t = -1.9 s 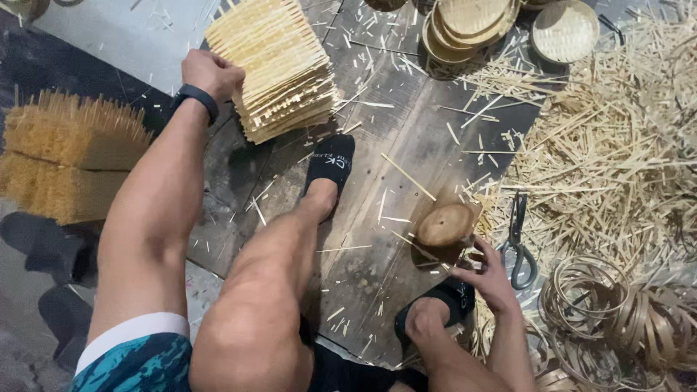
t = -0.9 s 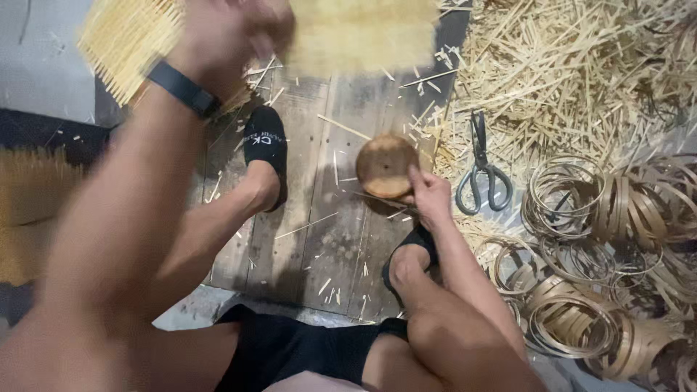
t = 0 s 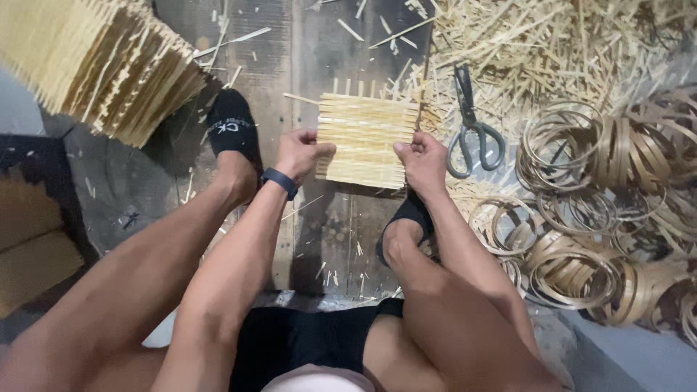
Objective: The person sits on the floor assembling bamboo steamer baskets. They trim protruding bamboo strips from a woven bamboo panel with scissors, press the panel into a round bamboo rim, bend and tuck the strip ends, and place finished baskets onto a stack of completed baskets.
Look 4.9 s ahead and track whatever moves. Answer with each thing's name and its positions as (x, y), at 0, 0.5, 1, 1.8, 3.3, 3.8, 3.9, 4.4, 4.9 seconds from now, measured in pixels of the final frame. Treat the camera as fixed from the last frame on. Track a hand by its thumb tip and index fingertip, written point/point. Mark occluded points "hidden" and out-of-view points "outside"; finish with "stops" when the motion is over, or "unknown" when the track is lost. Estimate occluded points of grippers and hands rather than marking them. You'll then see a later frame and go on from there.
woven bamboo panel: (366, 139) (382, 141) stops
thin bamboo rim ring: hidden hidden (497, 182) (445, 191) (384, 132) (377, 124) (377, 124) (386, 131) (371, 142)
left hand: (335, 146)/(331, 136) (304, 134)/(278, 115) (474, 140)/(484, 124) (400, 56)/(399, 116) (350, 123)/(348, 117) (344, 114)/(339, 108) (344, 113)/(339, 107) (354, 115)/(348, 112) (347, 121)/(339, 118)
right hand: (395, 146)/(400, 142) (534, 166)/(539, 166) (548, 173)/(545, 163) (421, 123)/(433, 121) (419, 127)/(423, 123) (413, 119)/(417, 116) (415, 119)/(418, 115) (416, 125)/(418, 123) (406, 127)/(412, 127)

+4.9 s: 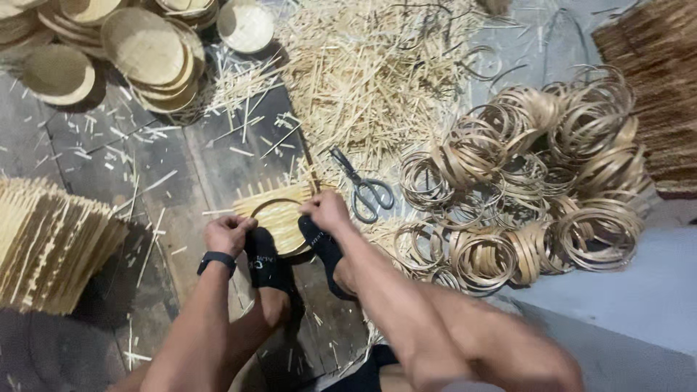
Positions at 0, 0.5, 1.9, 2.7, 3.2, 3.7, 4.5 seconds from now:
woven bamboo panel: (277, 219) (296, 222) (271, 227) (269, 219) (261, 209) (261, 210) (272, 214)
thin bamboo rim ring: (279, 226) (291, 231) (284, 233) (272, 218) (264, 216) (269, 214) (281, 219)
large metal scissors: (360, 185) (360, 185) (360, 185) (348, 178) (355, 208) (322, 236) (341, 224)
left hand: (253, 219)/(246, 220) (276, 202)/(277, 201) (259, 210)/(258, 215) (285, 250)/(288, 234) (282, 233)/(263, 202) (285, 229)/(266, 199) (302, 228)/(272, 210)
right hand: (300, 204)/(305, 202) (281, 248)/(286, 263) (269, 197)/(278, 201) (362, 213)/(369, 195) (358, 232)/(358, 219) (315, 250)/(329, 260) (358, 229)/(362, 224)

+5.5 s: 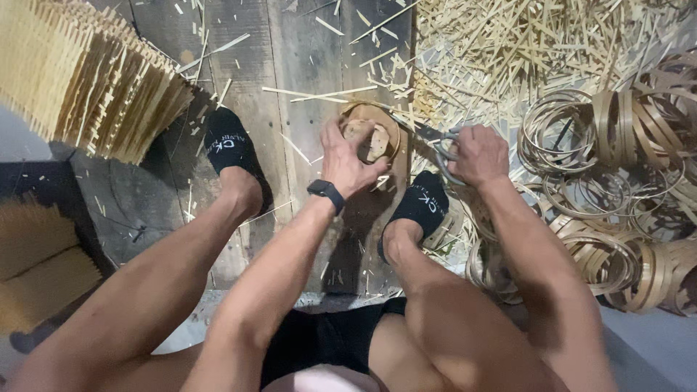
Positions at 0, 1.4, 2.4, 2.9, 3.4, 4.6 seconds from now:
large metal scissors: (438, 142) (438, 145) (435, 162) (439, 150) (427, 140) (429, 142)
left hand: (374, 162)/(372, 124) (369, 166)/(369, 147) (395, 142)/(354, 121) (387, 152)/(352, 120) (380, 158)/(367, 117) (384, 166)/(392, 135)
right hand: (448, 148)/(460, 138) (420, 167)/(434, 176) (437, 182)/(463, 168) (448, 165)/(465, 150) (441, 159)/(460, 147) (443, 158)/(459, 141)

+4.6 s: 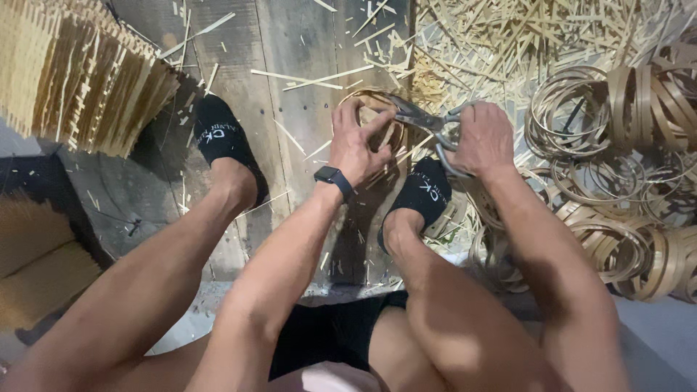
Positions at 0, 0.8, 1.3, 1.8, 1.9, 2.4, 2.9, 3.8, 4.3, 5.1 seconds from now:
round wooden mold with block handle: (370, 124) (369, 124) (370, 137) (375, 154) (375, 141) (369, 139) (370, 138) (413, 131) (388, 127) (361, 102)
woven bamboo panel: (370, 125) (367, 125) (370, 137) (375, 155) (373, 143) (369, 140) (369, 139) (326, 87) hidden hidden
thin bamboo rim ring: (370, 125) (367, 125) (370, 136) (375, 154) (373, 143) (369, 139) (369, 139) (326, 87) hidden hidden
large metal scissors: (432, 124) (435, 127) (479, 105) (480, 94) stops
woven bamboo panel: hidden hidden hidden hidden hidden hidden hidden (17, 18) (17, 18) (16, 3)
left hand: (385, 151)/(392, 117) (382, 154)/(376, 99) (361, 101)/(357, 94) (362, 115)/(360, 113) (351, 114)/(353, 114) (348, 144)/(352, 142) (351, 150)/(351, 137) (297, 27)/(308, 46) (341, 69)/(340, 76) (79, 40)/(24, 17)
right hand: (447, 141)/(464, 122) (450, 139)/(462, 135) (462, 135)/(487, 116) (401, 142)/(400, 139) (402, 145)/(398, 143) (394, 151)/(396, 152) (399, 149)/(398, 151) (426, 136)/(420, 123) (410, 130)/(401, 127) (391, 120)/(387, 128)

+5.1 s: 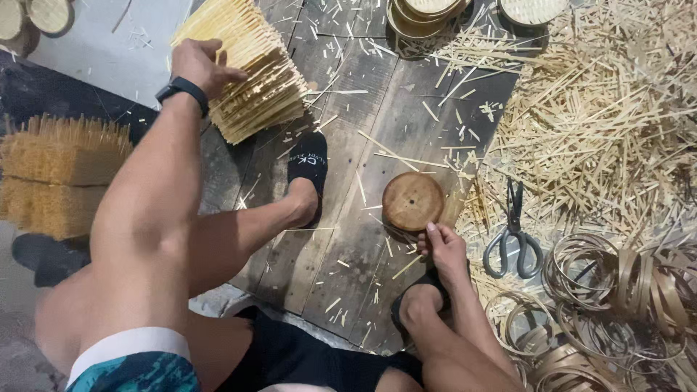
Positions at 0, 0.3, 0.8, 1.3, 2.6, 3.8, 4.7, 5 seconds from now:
woven bamboo panel: (227, 38) (225, 24) (243, 57) (240, 56) (423, 210) (436, 217) stops
thin bamboo rim ring: hidden hidden hidden hidden hidden (579, 301) (587, 247) (527, 277)
left hand: (246, 74)/(220, 45) (222, 44)/(217, 39) (277, 105)/(273, 85) (262, 101)/(257, 59) (387, 209)/(373, 187) (336, 175)/(328, 163) (515, 203)/(533, 197) (518, 214)/(529, 227)
right hand: (431, 225)/(424, 229) (430, 226)/(424, 232) (429, 227)/(422, 234) (427, 227)/(420, 233) (433, 225)/(439, 227) (558, 333)/(559, 333) (594, 321)/(587, 301) (551, 276)/(586, 243)

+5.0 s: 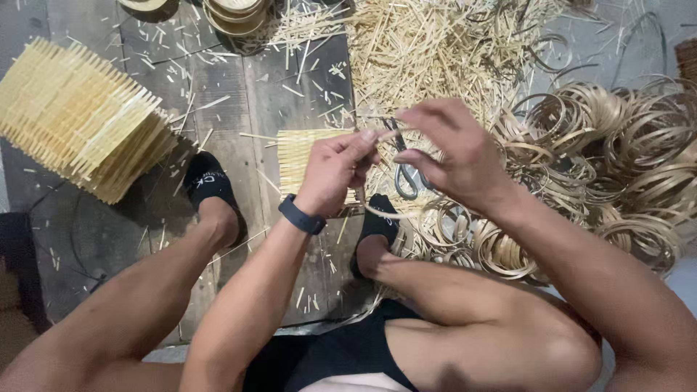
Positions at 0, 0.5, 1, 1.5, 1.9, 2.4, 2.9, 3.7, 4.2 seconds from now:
woven bamboo panel: (316, 164) (316, 164) (316, 164) (316, 164) (316, 164) (316, 164) (316, 164) (316, 164) (330, 166)
thin bamboo rim ring: (392, 169) (380, 200) (324, 126) (327, 156) (320, 166) (316, 178) (317, 174) (321, 179) (331, 186)
left hand: (363, 128)/(381, 136) (324, 105)/(332, 159) (260, 93)/(279, 102) (300, 115)/(289, 134) (289, 156)/(287, 153) (285, 173)/(281, 167) (288, 170)/(282, 165) (294, 170)/(289, 165) (326, 154)/(325, 151)
right hand: (400, 156)/(405, 120) (348, 161)/(354, 152) (391, 95)/(369, 114) (358, 120)/(366, 144) (347, 160)/(351, 158) (343, 169)/(347, 164) (344, 167)/(348, 164) (346, 164)/(350, 162) (319, 205)/(319, 216)

